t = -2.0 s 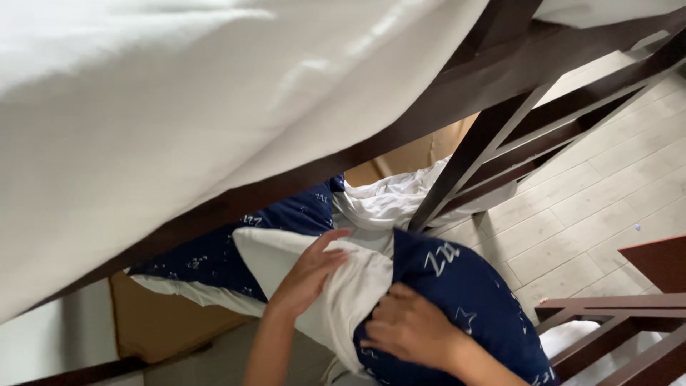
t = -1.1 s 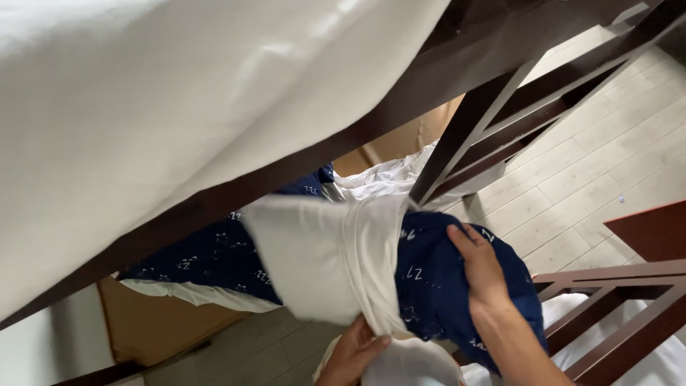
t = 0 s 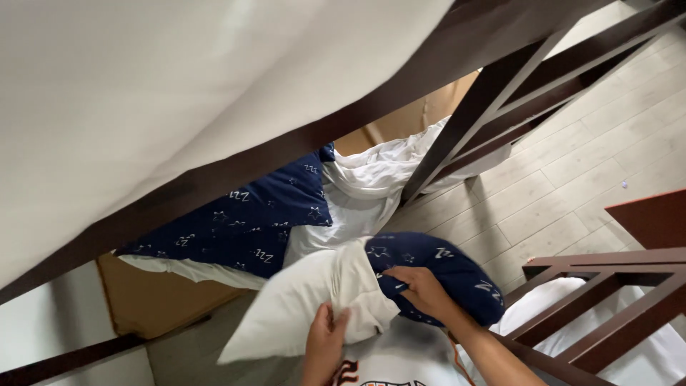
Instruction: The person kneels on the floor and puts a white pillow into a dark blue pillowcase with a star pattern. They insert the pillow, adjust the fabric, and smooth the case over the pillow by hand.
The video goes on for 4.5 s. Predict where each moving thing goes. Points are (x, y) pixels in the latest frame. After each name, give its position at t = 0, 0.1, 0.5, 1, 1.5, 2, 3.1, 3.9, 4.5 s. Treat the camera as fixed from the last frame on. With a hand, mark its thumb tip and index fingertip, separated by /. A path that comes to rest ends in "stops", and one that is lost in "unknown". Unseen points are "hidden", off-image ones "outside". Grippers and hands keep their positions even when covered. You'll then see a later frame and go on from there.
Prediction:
navy star-patterned pillow: (429, 268) (435, 275) (419, 311) (426, 307) (444, 308) (454, 322) (368, 257) (435, 265) (435, 308)
white pillowcase: (316, 300) (322, 300) (311, 283) (301, 292) (324, 258) (346, 266) (267, 304) (319, 263) (336, 254)
left hand: (347, 314)/(346, 306) (315, 309)/(318, 307) (319, 297)/(315, 295) (330, 298)/(313, 272) (356, 319)/(343, 296) (304, 306)/(300, 288) (299, 266)/(308, 251) (345, 307)/(339, 292) (314, 268)/(305, 265)
right hand: (402, 297)/(386, 273) (412, 299)/(398, 273) (439, 338)/(431, 320) (409, 296)/(390, 274) (413, 259)/(398, 243) (443, 267)/(427, 259) (381, 325)/(372, 268) (397, 274)/(391, 259) (421, 290)/(415, 270)

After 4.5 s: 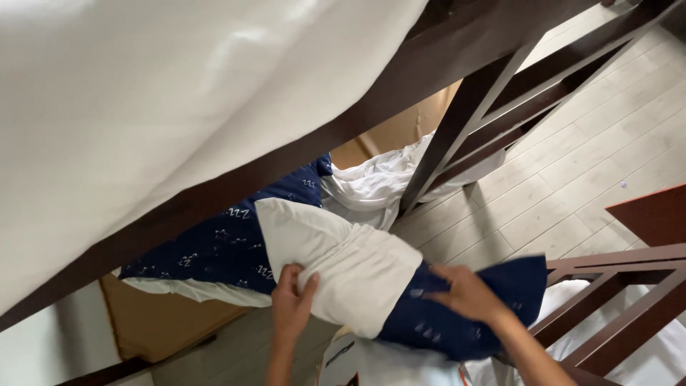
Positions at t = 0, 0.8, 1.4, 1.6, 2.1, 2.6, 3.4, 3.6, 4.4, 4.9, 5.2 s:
navy star-patterned pillow: (439, 316) (443, 309) (470, 299) (466, 299) (403, 279) (433, 288) (439, 315) (440, 310) (443, 316) (414, 285) (409, 311)
white pillowcase: (338, 263) (341, 291) (352, 255) (348, 280) (307, 304) (317, 303) (330, 317) (337, 320) (331, 310) (313, 303) (314, 325)
left hand: (316, 277)/(307, 274) (309, 299)/(295, 288) (354, 325)/(353, 321) (347, 329)/(349, 309) (322, 305)/(329, 285) (338, 331)/(315, 313) (273, 291)/(272, 295) (302, 295)/(295, 293) (305, 286)/(290, 276) (251, 272)/(260, 267) (287, 321)/(293, 312)
right hand: (425, 297)/(418, 278) (425, 291)/(433, 291) (476, 237)/(479, 214) (465, 219)/(472, 200) (390, 322)/(386, 275) (403, 299)/(382, 270) (440, 347)/(420, 331) (447, 371)/(428, 328) (420, 249)/(421, 259) (431, 286)/(432, 274) (411, 328)/(419, 320)

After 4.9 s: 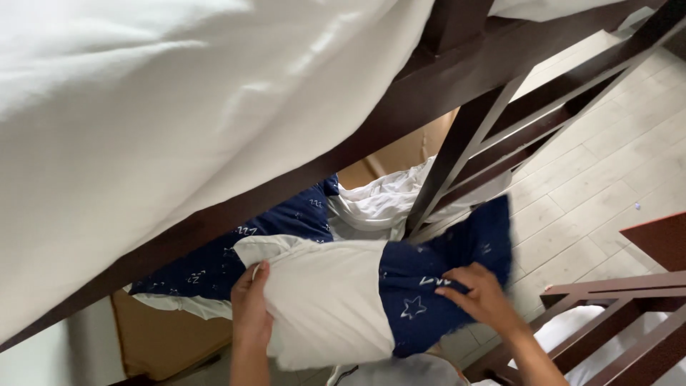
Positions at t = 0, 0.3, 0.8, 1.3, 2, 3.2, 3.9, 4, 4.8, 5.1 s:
navy star-patterned pillow: (423, 289) (417, 315) (432, 323) (407, 325) (457, 336) (438, 300) (463, 323) (469, 322) (445, 330) (462, 327)
white pillowcase: (322, 300) (322, 322) (320, 318) (289, 319) (360, 311) (318, 324) (354, 336) (360, 330) (306, 326) (349, 324)
left hand: (263, 265)/(272, 262) (296, 317)/(301, 309) (320, 342)/(309, 311) (196, 306)/(193, 304) (353, 332)/(346, 298) (230, 274)/(241, 270) (320, 324)/(318, 300) (304, 327)/(309, 300) (209, 297)/(199, 301) (358, 325)/(335, 287)
right hand: (440, 293)/(442, 281) (417, 333)/(427, 326) (399, 336)/(380, 305) (398, 338)/(392, 285) (437, 264)/(434, 258) (449, 340)/(443, 321) (434, 312)/(423, 292) (442, 307)/(431, 284) (438, 352)/(433, 347) (439, 360)/(447, 360)

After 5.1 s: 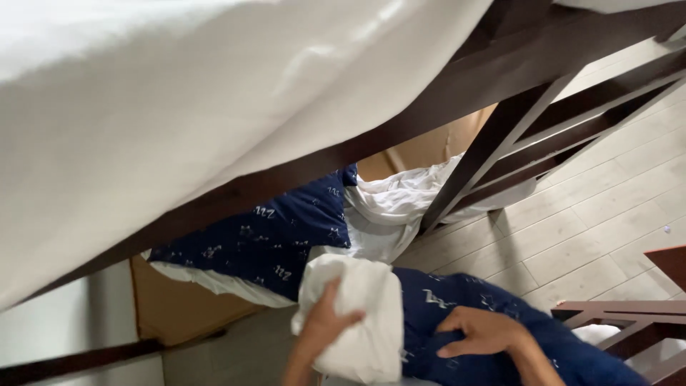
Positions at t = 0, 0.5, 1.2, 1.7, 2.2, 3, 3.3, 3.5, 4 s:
navy star-patterned pillow: (466, 322) (459, 327) (476, 242) (432, 280) (434, 288) (455, 336) (461, 334) (460, 318) (451, 268)
white pillowcase: (352, 316) (375, 289) (348, 284) (349, 315) (297, 285) (359, 310) (366, 305) (355, 278) (359, 296)
left hand: (361, 318)/(338, 279) (378, 358)/(401, 346) (279, 275)/(289, 257) (368, 299)/(364, 304) (178, 296)/(180, 292) (385, 359)/(388, 315) (306, 311)/(297, 301) (242, 297)/(225, 295) (318, 236)/(323, 229)
right hand: (442, 354)/(450, 354) (421, 236)/(404, 235) (440, 285)/(451, 283) (413, 314)/(406, 280) (426, 321)/(424, 288) (405, 261)/(399, 255) (417, 256)/(421, 265) (450, 235)/(454, 249) (412, 298)/(418, 277)

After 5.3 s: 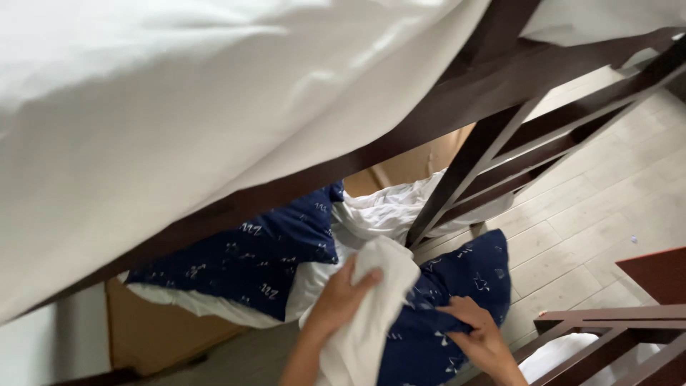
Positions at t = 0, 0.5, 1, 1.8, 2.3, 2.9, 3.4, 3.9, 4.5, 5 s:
navy star-patterned pillow: (439, 311) (383, 274) (390, 301) (361, 263) (360, 219) stops
white pillowcase: (364, 311) (339, 329) (247, 297) (218, 355) (339, 346) (375, 304) (391, 314) (378, 294) (351, 296) (362, 302)
left hand: (379, 269)/(364, 253) (382, 339)/(367, 322) (175, 337)/(177, 332) (161, 382)/(166, 380) (302, 349)/(283, 358) (332, 284)/(320, 275) (368, 304)/(371, 286) (306, 303)/(300, 280) (293, 295)/(295, 277) (294, 285)/(307, 281)
right hand: (447, 337)/(436, 314) (412, 341)/(404, 311) (419, 310)/(434, 287) (342, 191)/(346, 168) (357, 304)/(340, 275) (427, 289)/(424, 285) (406, 307)/(402, 295) (470, 254)/(459, 261) (433, 272)/(423, 266) (422, 300)/(429, 308)

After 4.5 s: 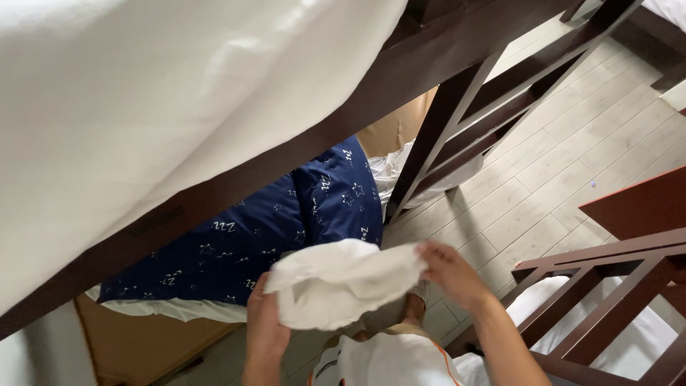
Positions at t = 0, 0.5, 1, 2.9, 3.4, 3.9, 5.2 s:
white pillowcase: (343, 284) (355, 290) (371, 282) (366, 271) (360, 259) (357, 269) (376, 289)
left hand: (283, 290)/(284, 272) (285, 281)/(298, 276) (311, 288)/(310, 283) unknown
right hand: (421, 250)/(411, 246) (415, 280)/(422, 287) (430, 249)/(415, 245) (414, 244)/(399, 244) (405, 237)/(388, 237) (403, 250)/(393, 239) (415, 270)/(413, 243)

